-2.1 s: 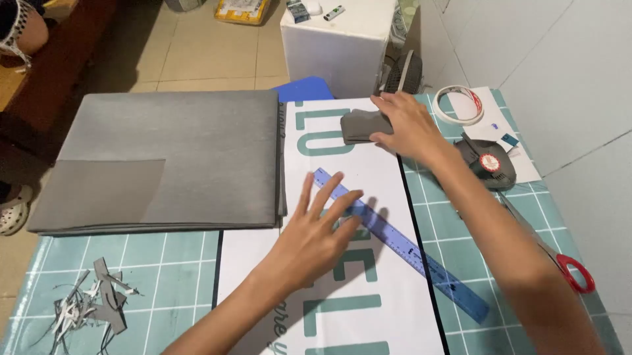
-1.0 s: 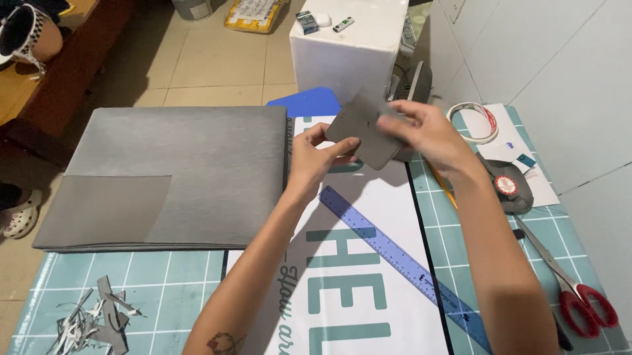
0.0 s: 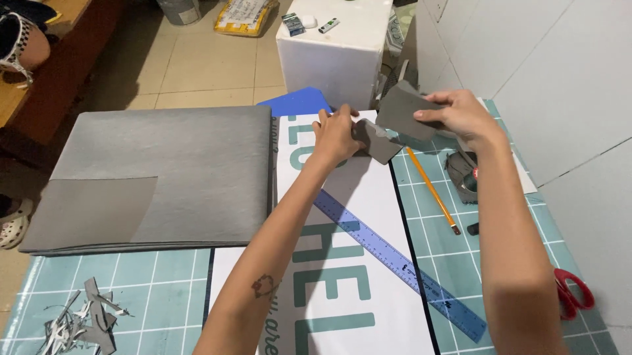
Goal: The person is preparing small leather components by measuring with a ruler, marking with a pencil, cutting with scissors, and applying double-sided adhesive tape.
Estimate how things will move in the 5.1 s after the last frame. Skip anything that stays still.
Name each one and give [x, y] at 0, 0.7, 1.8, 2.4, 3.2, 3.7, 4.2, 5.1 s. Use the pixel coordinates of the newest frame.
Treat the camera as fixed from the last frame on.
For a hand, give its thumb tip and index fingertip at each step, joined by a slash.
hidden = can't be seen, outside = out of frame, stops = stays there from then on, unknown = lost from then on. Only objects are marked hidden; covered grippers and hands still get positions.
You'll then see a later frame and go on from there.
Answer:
gray stitched leather card holder: [376, 141] [392, 154] [373, 150] [340, 185] [318, 201] [308, 211] [303, 239] [323, 279]
stack of gray leather pieces: [408, 112] [411, 86] [450, 124] stops
red-handled scissors: [559, 281] [559, 281] [559, 281] [559, 281] [539, 263] [548, 263] [574, 338] [424, 319]
left hand: [362, 147]/[354, 120] [379, 74]/[383, 80] [353, 151]/[352, 132] [332, 203]/[327, 189] [312, 214]/[310, 204] [311, 223]/[304, 210] [316, 258]/[302, 274] [344, 306]/[317, 325]
right hand: [413, 118]/[418, 106] [420, 87]/[423, 68] [403, 166]/[407, 154] [382, 206]/[380, 196] [535, 278]/[548, 256] [556, 294]/[571, 260] [559, 298]/[518, 332] [435, 288]/[411, 301]

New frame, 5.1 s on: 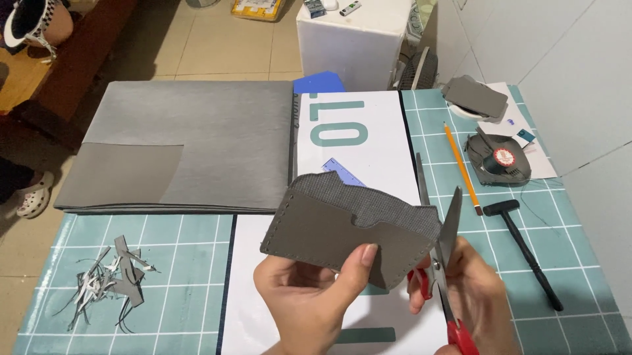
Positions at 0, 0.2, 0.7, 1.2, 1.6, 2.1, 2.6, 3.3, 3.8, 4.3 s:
red-handled scissors: [440, 276] [442, 265] [445, 269] [441, 270] [442, 271] [443, 274] [440, 277] [435, 282] [435, 280] [453, 254]
left hand: [371, 249]/[344, 265] [372, 248]/[348, 263] [371, 251]/[346, 262] [367, 249]/[344, 257] [366, 249]/[348, 258] [369, 252]/[347, 262] [361, 251]/[337, 261] [356, 251]/[332, 259] [359, 252]/[335, 261] [357, 240]/[334, 253]
right hand: [450, 255]/[426, 266] [451, 261]/[430, 266] [428, 332]/[427, 282] [417, 333]/[434, 298] [428, 347]/[441, 300] [440, 332]/[439, 295] [433, 343]/[439, 307] [436, 283]/[446, 290] [433, 316]/[443, 294] [452, 272]/[417, 263]

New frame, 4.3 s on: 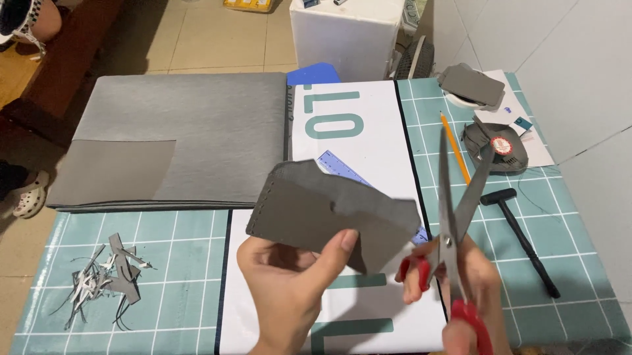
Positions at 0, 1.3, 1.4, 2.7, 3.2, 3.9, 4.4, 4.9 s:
gray stitched leather card holder: [333, 214] [350, 224] [350, 224] [349, 214] [326, 206] [351, 225] stops
red-handled scissors: [448, 244] [425, 245] [425, 245] [445, 190] stops
dark thread spool with red label: [497, 149] [497, 149] [497, 149] [497, 149] [497, 149] [497, 149] [487, 139] [495, 141]
left hand: [351, 232]/[327, 245] [353, 232]/[349, 243] [353, 233]/[349, 245] [336, 230]/[332, 205] [303, 223]/[300, 183] [339, 233]/[350, 225] [359, 242]/[354, 243] [355, 240]/[353, 237]
right hand: [448, 261]/[412, 253] [418, 319]/[428, 263] [420, 320]/[429, 263] [453, 223]/[470, 194] [405, 235]/[407, 219] [530, 144]/[524, 134] [480, 127]/[478, 125] [492, 151]/[497, 133]

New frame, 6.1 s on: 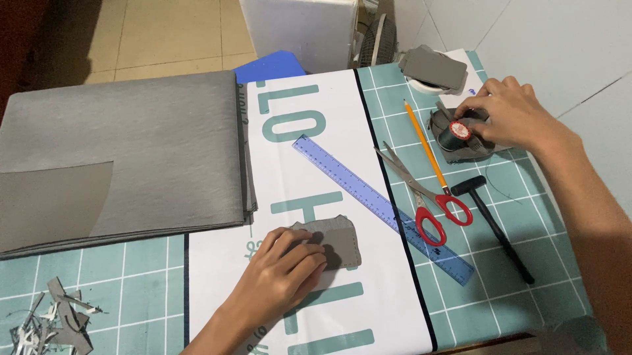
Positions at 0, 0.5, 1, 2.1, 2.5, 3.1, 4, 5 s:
gray stitched leather card holder: [325, 244] [325, 244] [325, 244] [325, 244] [325, 244] [306, 218] [310, 186] [310, 186]
orange pencil: [427, 147] [427, 147] [427, 147] [427, 147] [427, 147] [418, 138] [440, 182] [393, 210]
small gray leather strip: hidden [476, 115] hidden [315, 249] [313, 250] [318, 255] [324, 261] [324, 258]
left hand: [320, 262]/[317, 263] [310, 261]/[305, 268] [72, 311]/[65, 301] [315, 253]/[312, 243] [324, 258]/[325, 268] [300, 250]/[307, 233] [345, 323]/[331, 275] [331, 286]/[325, 258]
right hand: [464, 126]/[456, 117] [478, 109]/[481, 104] unknown

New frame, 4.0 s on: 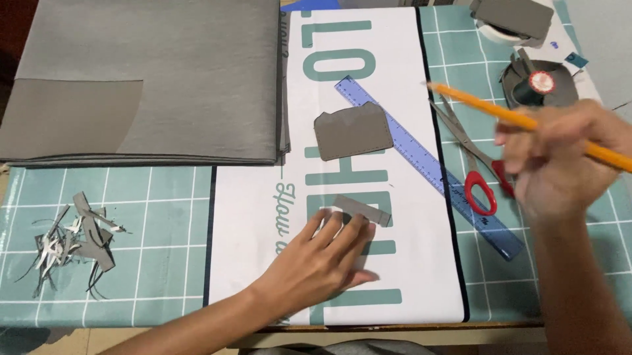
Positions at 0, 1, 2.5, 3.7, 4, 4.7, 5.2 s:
orange pencil: [533, 125] [454, 161] [445, 166] [446, 170] [446, 167] [448, 168] [449, 171]
left hand: [377, 277]/[368, 225] [367, 237]/[363, 207] stops
right hand: [546, 124]/[533, 135] [356, 167]/[386, 183] [367, 168]/[385, 184] [356, 171]/[381, 186] [365, 172]/[384, 188] [365, 172]/[385, 187] [355, 173]/[380, 187]

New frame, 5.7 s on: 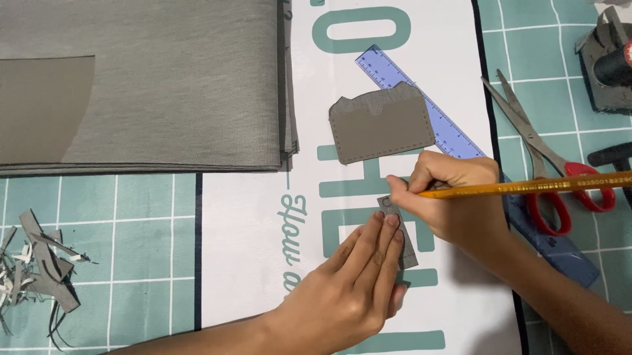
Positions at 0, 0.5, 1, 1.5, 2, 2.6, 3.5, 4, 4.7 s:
orange pencil: [521, 187] [522, 183] [514, 213] [498, 185] [498, 185] [498, 185] [498, 185] outside [544, 189]
small gray leather strip: [399, 232] [400, 231] [392, 231] [386, 223] [411, 234] [404, 262] [379, 228] [382, 222] [384, 219]
left hand: [406, 284]/[400, 232] [405, 283]/[400, 232] [406, 261]/[380, 253] [388, 228]/[372, 188] [405, 235]/[400, 204] [425, 253]/[420, 228] [382, 234]/[396, 221] [365, 230]/[375, 223] [362, 233]/[375, 218]
right hand: [390, 176]/[423, 201] [399, 177]/[429, 203] [451, 139]/[468, 145] [623, 208]/outside outside [532, 195]/[542, 164] [530, 171]/[509, 145] [543, 142]/[558, 143] [406, 183]/[438, 205]

